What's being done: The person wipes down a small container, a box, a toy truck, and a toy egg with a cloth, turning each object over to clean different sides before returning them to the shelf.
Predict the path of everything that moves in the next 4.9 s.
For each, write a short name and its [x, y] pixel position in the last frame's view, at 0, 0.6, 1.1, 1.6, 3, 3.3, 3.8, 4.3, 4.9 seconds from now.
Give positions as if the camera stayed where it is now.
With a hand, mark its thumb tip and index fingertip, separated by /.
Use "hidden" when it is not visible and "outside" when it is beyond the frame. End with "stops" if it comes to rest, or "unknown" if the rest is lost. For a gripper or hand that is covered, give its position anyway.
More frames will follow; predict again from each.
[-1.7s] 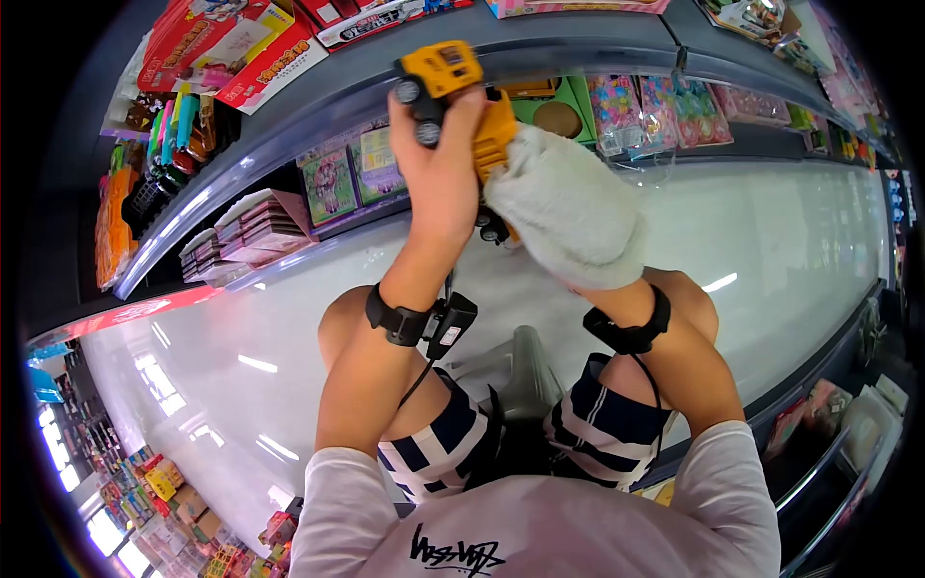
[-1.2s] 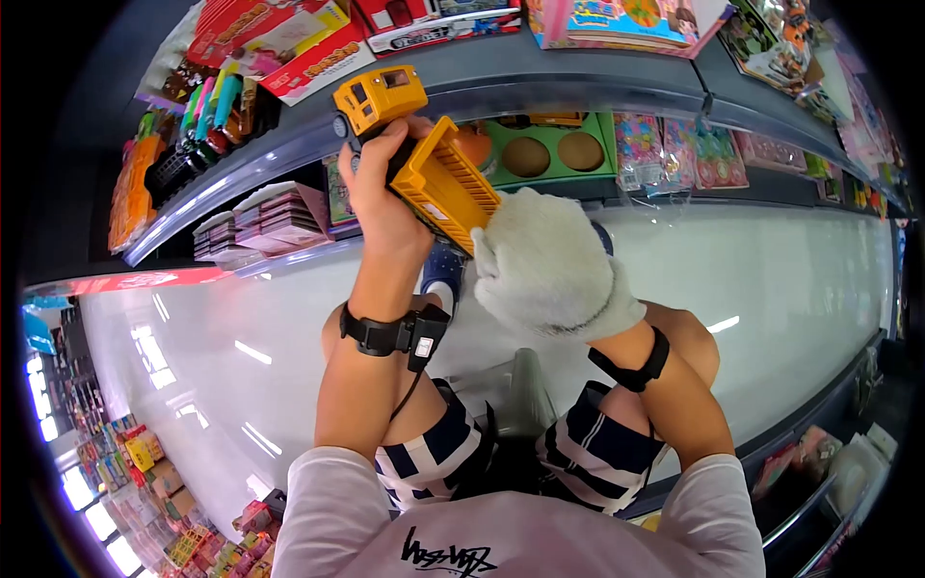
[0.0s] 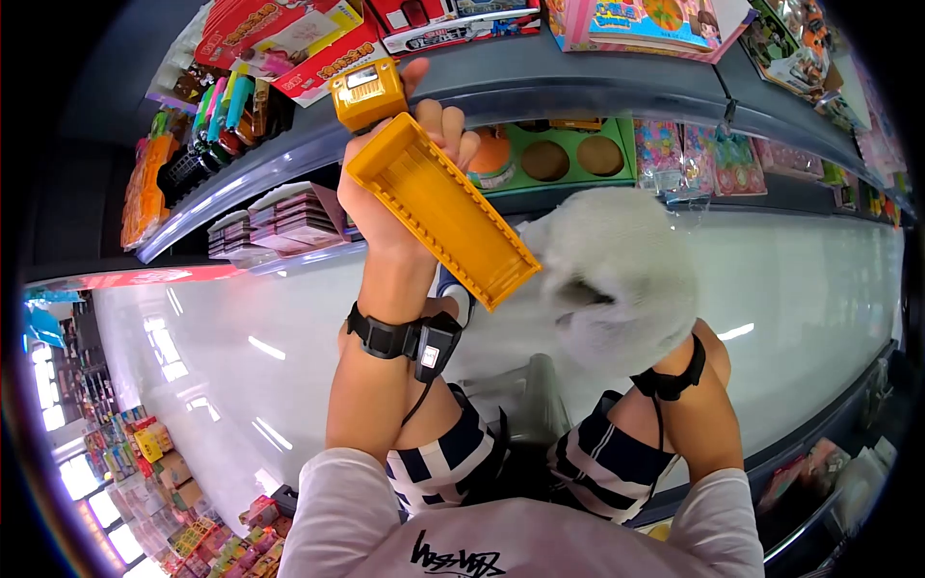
yellow toy dump truck: [423, 188] [497, 172] [455, 170] [533, 157] [465, 179] [449, 193] [460, 191] [496, 189] [531, 211]
light grey cloth: [614, 277] [561, 258] [583, 272] [603, 207] [610, 260] [601, 244] [558, 224] [602, 273] [576, 295]
left hand: [374, 121]/[425, 58] [497, 137]/[507, 129] [431, 107]/[444, 97] [533, 142]/[497, 91] [387, 131]/[433, 96] [369, 157]/[406, 122] [399, 164]/[422, 137] [472, 174]/[439, 143] [533, 164]/[527, 155]
right hand: [561, 286]/[548, 234] [520, 313]/[498, 257] [537, 304]/[518, 246] [534, 229]/[532, 194] [533, 277]/[541, 221] [544, 282]/[549, 223] [502, 250]/[506, 201] [540, 231]/[537, 270] [503, 349]/[505, 340]

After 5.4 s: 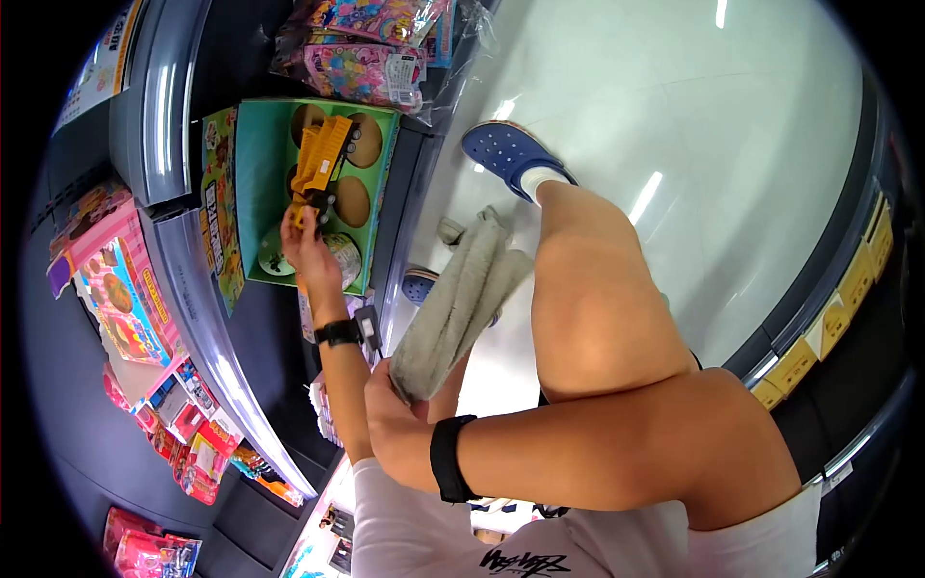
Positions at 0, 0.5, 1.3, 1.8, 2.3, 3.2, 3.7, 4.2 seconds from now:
yellow toy dump truck: [324, 166] [346, 166] [333, 171] stops
yellow toy dump truck: [303, 152] [303, 152] [291, 164] [278, 332] [302, 388] [256, 431] [229, 407] [215, 418]
light grey cloth: [455, 306] [457, 307] [444, 305] [287, 463] [267, 457] [188, 383] [218, 438] [243, 406]
left hand: [304, 208]/[297, 199] [344, 201]/[327, 190] [299, 183]/[272, 183] [307, 372]/[303, 335] [298, 419]/[274, 375] [220, 455]/[205, 405] [211, 429]/[186, 401] [191, 438]/[170, 409]
right hand: [410, 388]/[408, 375] [425, 403]/[421, 389] [415, 408]/[408, 394] [267, 471]/[261, 443] [319, 482]/[240, 443] [194, 401]/[190, 369] [219, 448]/[198, 418] [248, 414]/[240, 402]

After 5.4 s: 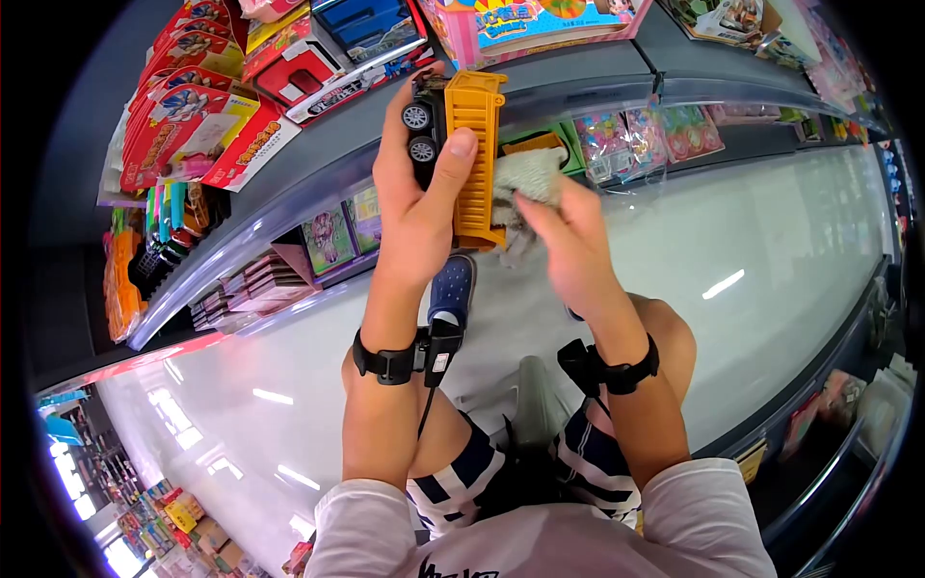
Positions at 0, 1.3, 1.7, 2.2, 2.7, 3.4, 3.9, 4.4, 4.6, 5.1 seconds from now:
yellow toy dump truck: [468, 162] [518, 206] [517, 196] [511, 214] [429, 171] [469, 217] [421, 195] [426, 181] [431, 181] [423, 180]
light grey cloth: [526, 185] [592, 156] [575, 155] [559, 167] [507, 242] [547, 203] [533, 261] [522, 236] [481, 261] [527, 206]
left hand: [469, 124]/[435, 68] [538, 192]/[519, 116] [538, 174]/[512, 117] [503, 139]/[459, 133] [367, 118]/[398, 110] [371, 131]/[437, 101] [305, 146]/[387, 109] [318, 119]/[415, 96] [386, 104]/[377, 101] [373, 106]/[356, 104]
right hand: [519, 192]/[496, 170] [612, 194]/[600, 153] [588, 183]/[565, 145] [554, 215]/[541, 167] [537, 277]/[512, 231] [567, 249]/[531, 203] [557, 262]/[506, 239] [543, 272]/[492, 239] [525, 281]/[480, 237] [561, 238]/[527, 195]

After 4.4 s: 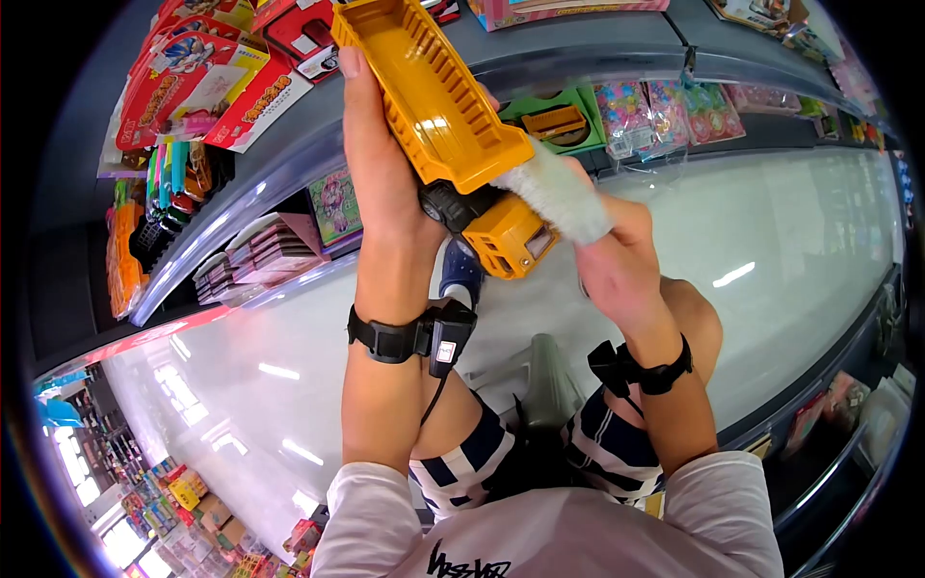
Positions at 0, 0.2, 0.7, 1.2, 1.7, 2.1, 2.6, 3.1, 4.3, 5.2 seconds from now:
yellow toy dump truck: [451, 130] [457, 129] [446, 131] [450, 133] [443, 134] [438, 128] [481, 119] [477, 136] [500, 140] [416, 146]
light grey cloth: [558, 192] [511, 218] [563, 161] [532, 185] [521, 242] [522, 215] [582, 192] [598, 185] [541, 229] [612, 195]
left hand: [334, 58]/[441, 42] [411, 43]/[399, 46] [395, 47]/[375, 52] [339, 66]/[400, 52] [349, 63]/[380, 57] [358, 62]/[367, 56] [431, 52]/[412, 59] [372, 82]/[406, 69] [425, 85]/[424, 73] [303, 104]/[388, 63]
right hand: [580, 233]/[525, 194] [558, 243]/[510, 192] [599, 198]/[563, 149] [566, 213]/[516, 171] [569, 286]/[502, 259] [539, 221]/[505, 185] [649, 162]/[648, 139] [650, 166]/[648, 138] [538, 185]/[547, 171] [670, 214]/[589, 156]

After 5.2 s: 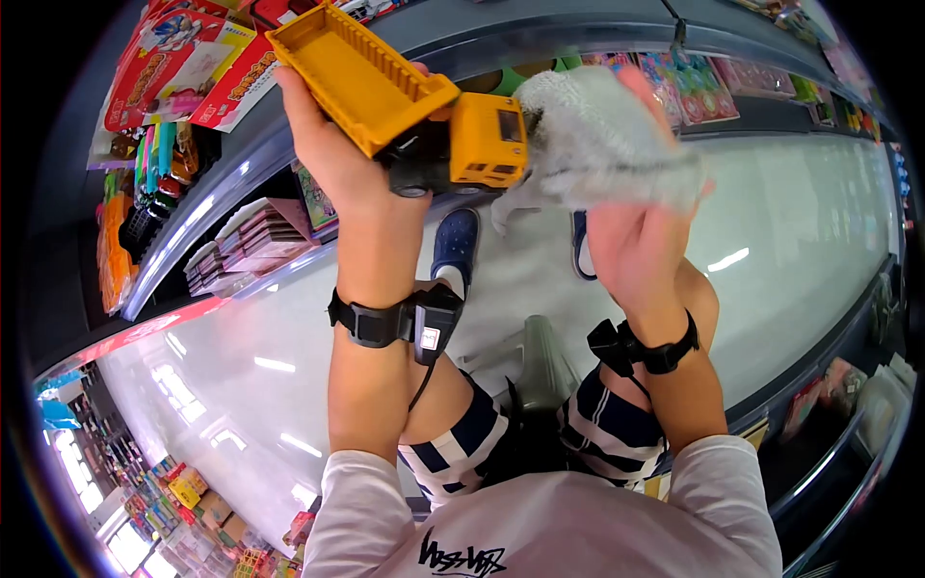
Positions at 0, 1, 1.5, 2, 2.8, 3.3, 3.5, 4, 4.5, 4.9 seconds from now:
yellow toy dump truck: [397, 108] [408, 102] [431, 77] [467, 91] [455, 102] [446, 112] [457, 110] [499, 115] [505, 132] [515, 128]
light grey cloth: [600, 144] [525, 174] [590, 110] [543, 118] [499, 211] [499, 213] [564, 152] [578, 122] [532, 124] [538, 175]
left hand: [285, 70]/[370, 30] [287, 73]/[327, 50] [267, 69]/[309, 41] [333, 31]/[401, 10] [415, 24]/[386, 18] [350, 41]/[374, 42] [345, 34]/[376, 28] [496, 73]/[430, 56] [440, 41]/[447, 54] [503, 64]/[493, 63]
right hand: [662, 162]/[574, 106] [510, 153]/[516, 87] [679, 72]/[622, 38] [593, 88]/[506, 83] [491, 188]/[509, 170] [520, 199]/[533, 178] [582, 103]/[579, 102] [659, 76]/[631, 56] [550, 126]/[551, 59] [556, 113]/[561, 63]

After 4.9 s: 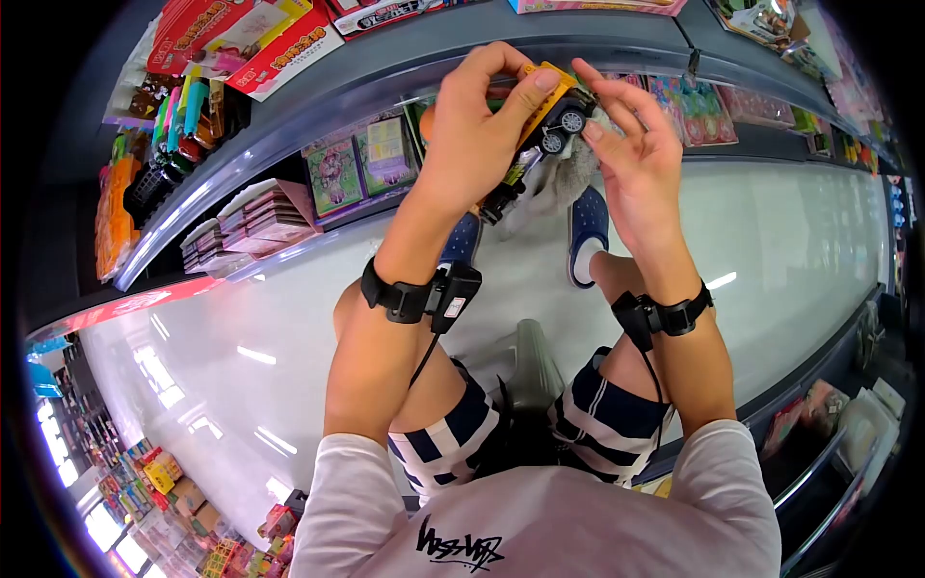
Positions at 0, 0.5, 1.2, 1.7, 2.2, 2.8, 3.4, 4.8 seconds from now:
yellow toy dump truck: [538, 133] [492, 141] [523, 155] [552, 69] [528, 80] stops
light grey cloth: [567, 173] [557, 146] [555, 267] [536, 245] [528, 256] [552, 243] [659, 249] [466, 298]
orange toy egg: [429, 124] [429, 124] [429, 124] [439, 127] [448, 130] [452, 136] [555, 226] [476, 191]
left hand: [548, 72]/[537, 71] [467, 65]/[479, 88] [567, 162]/[568, 129] [581, 79]/[568, 49] [483, 140]/[472, 93] [496, 156]/[481, 99] [558, 257]/[536, 192] [455, 254]/[436, 163]
right hand: [589, 121]/[596, 79] [559, 158]/[562, 101] [489, 339]/[492, 337] [480, 326]/[476, 320] [480, 341]/[471, 325] [509, 304]/[496, 297] [717, 214]/[707, 188] [473, 219]/[486, 161]

